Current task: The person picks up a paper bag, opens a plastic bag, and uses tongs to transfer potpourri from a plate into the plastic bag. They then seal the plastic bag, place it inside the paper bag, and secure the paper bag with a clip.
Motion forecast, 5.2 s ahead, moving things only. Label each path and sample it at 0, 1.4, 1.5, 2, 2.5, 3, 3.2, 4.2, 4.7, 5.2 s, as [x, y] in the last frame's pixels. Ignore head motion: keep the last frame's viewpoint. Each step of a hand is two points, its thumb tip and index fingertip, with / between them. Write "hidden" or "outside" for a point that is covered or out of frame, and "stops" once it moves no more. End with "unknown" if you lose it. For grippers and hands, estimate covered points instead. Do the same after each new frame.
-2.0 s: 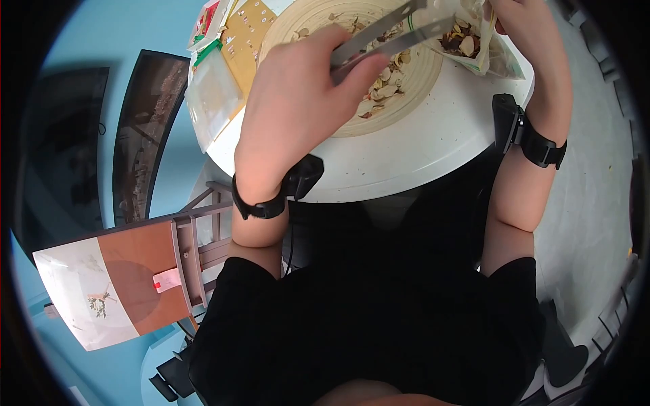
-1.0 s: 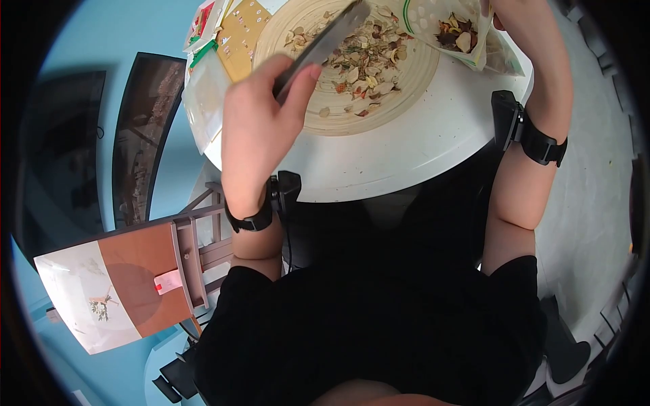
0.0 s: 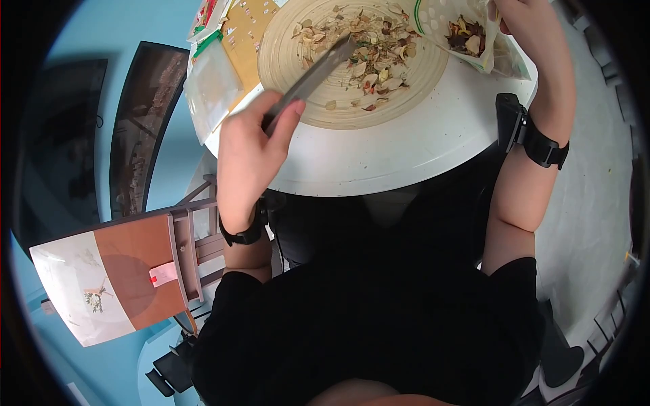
metal tongs: [308, 83] [324, 105] [325, 104] [353, 29] [320, 117] [314, 87] [345, 31] [359, 73] [384, 20] [290, 85]
left hand: [302, 106]/[283, 115] [315, 124]/[301, 129] [314, 121]/[301, 128] [342, 53]/[315, 67] [314, 139]/[292, 139] [304, 110]/[286, 124] [339, 58]/[311, 68] [350, 91]/[330, 99] [368, 41]/[342, 53] [283, 106]/[266, 109]

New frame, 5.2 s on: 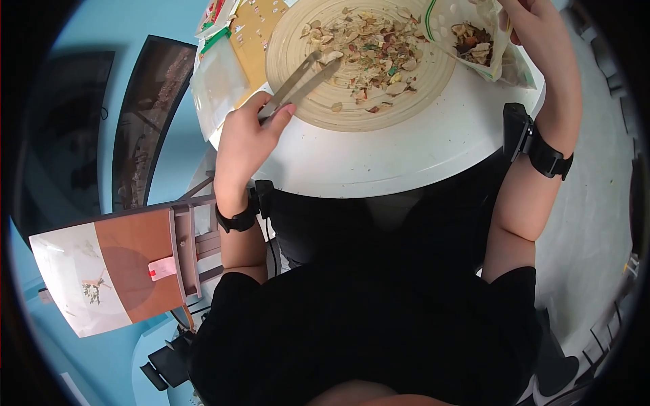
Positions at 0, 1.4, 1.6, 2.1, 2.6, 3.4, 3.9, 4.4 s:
metal tongs: [298, 86] [294, 69] [292, 71] [332, 18] [291, 62] [299, 59] [305, 55] [313, 56]
left hand: [290, 107]/[272, 109] [290, 86]/[272, 91] [287, 85]/[272, 96] [333, 39]/[313, 47] [286, 76]/[268, 81] [293, 75]/[279, 80] [302, 67]/[283, 81] [312, 73]/[292, 84]

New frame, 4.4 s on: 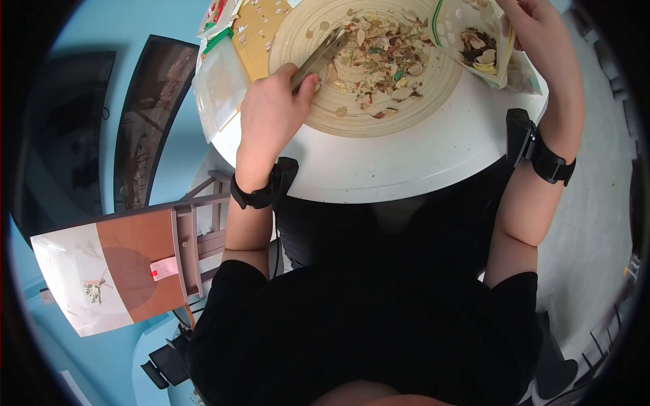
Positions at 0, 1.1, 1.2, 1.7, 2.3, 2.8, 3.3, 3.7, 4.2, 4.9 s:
metal tongs: [317, 59] [309, 55] [291, 70] [301, 76] [313, 32] [327, 38] [310, 28] [347, 19] [366, 29] [354, 47]
zip plastic bag with orange dots: [477, 44] [476, 41] [476, 42] [476, 42] [478, 42] [480, 43] [477, 39] [488, 30] [501, 30] [488, 33]
left hand: [316, 77]/[295, 87] [306, 79]/[286, 87] [292, 90]/[273, 96] [295, 95]/[277, 98] [314, 52]/[287, 62] [321, 54]/[301, 56] [312, 49]/[295, 53] [346, 38]/[322, 39] [363, 43]/[340, 44] [345, 61]/[325, 63]
right hand: outside/[495, 3] outside/[497, 6] outside/[496, 6] outside/[493, 3] outside/[496, 4] outside/[497, 2] outside/[493, 5] outside outside outside

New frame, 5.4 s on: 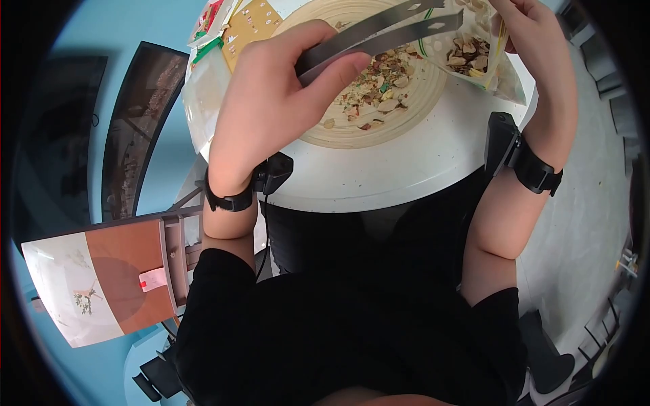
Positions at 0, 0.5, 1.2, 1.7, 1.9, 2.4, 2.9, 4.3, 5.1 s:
metal tongs: [368, 38] [338, 77] [347, 91] [329, 35] [300, 68] [311, 79] [345, 42] [350, 32] [354, 68]
zip plastic bag with orange dots: [469, 49] [470, 49] [472, 50] [471, 47] [471, 49] [466, 47] [462, 45] [460, 45] [486, 44]
left hand: [352, 58]/[329, 55] [330, 102]/[309, 105] [334, 109]/[316, 109] [325, 64]/[303, 72] [298, 84]/[278, 96] [304, 95]/[284, 102] [330, 69]/[306, 73] [323, 61]/[306, 68] [344, 89]/[322, 82]
right hand: outside/[486, 7] outside/[488, 2] outside/[491, 5] outside/[489, 6] outside/[489, 6] outside/[484, 5] outside/[479, 5] outside outside

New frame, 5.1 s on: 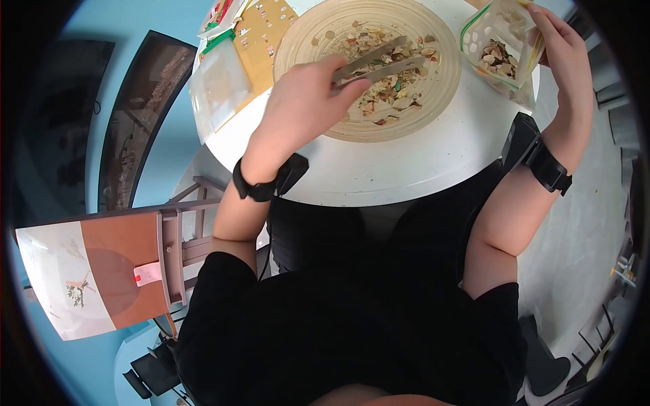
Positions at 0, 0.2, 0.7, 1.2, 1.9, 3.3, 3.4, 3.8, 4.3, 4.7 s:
metal tongs: [372, 65] [390, 60] [357, 34] [300, 66] [288, 91] stops
zip plastic bag with orange dots: [500, 51] [500, 51] [500, 54] [495, 51] [481, 52] [481, 46] [501, 50] [518, 76] [333, 217] [259, 215]
left hand: [365, 84]/[342, 76] [384, 77]/[361, 68] [355, 59]/[334, 59] [300, 87]/[280, 96] [249, 113]/[251, 109] [254, 125]/[266, 132] [254, 125]/[266, 133] [243, 130]/[254, 133] [317, 221]/[294, 182] [207, 210]/[219, 192]
right hand: [533, 6]/[520, 10] [531, 4]/[519, 7] [531, 5]/[519, 6] [528, 3]/[515, 7] [506, 0]/outside outside outside [558, 19]/[536, 6] [289, 160]/[287, 146] [332, 230]/[319, 182]

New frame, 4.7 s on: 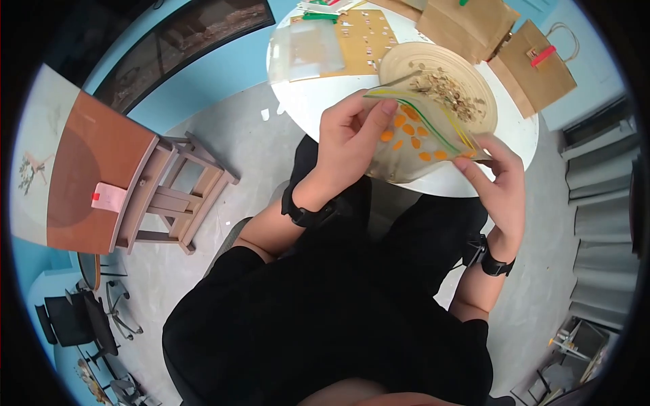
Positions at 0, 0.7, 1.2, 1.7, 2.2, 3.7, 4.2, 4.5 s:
zip plastic bag with orange dots: [416, 134] [394, 126] [395, 124] [418, 150] [412, 156] [399, 147] [398, 154] [387, 157]
left hand: [392, 105]/[396, 103] [351, 90]/[358, 87] [358, 86]/[355, 85] [431, 125]/[424, 116] [425, 125]/[411, 124] [370, 115]/[364, 116] [382, 118]/[370, 122] [377, 119]/[365, 126]
right hand: [459, 163]/[462, 134] [457, 110]/[455, 110] [456, 112]/[450, 118] [448, 123]/[447, 125] [439, 126]/[436, 127] [432, 133]/[445, 137] [405, 128]/[416, 130] [392, 129]/[400, 131]

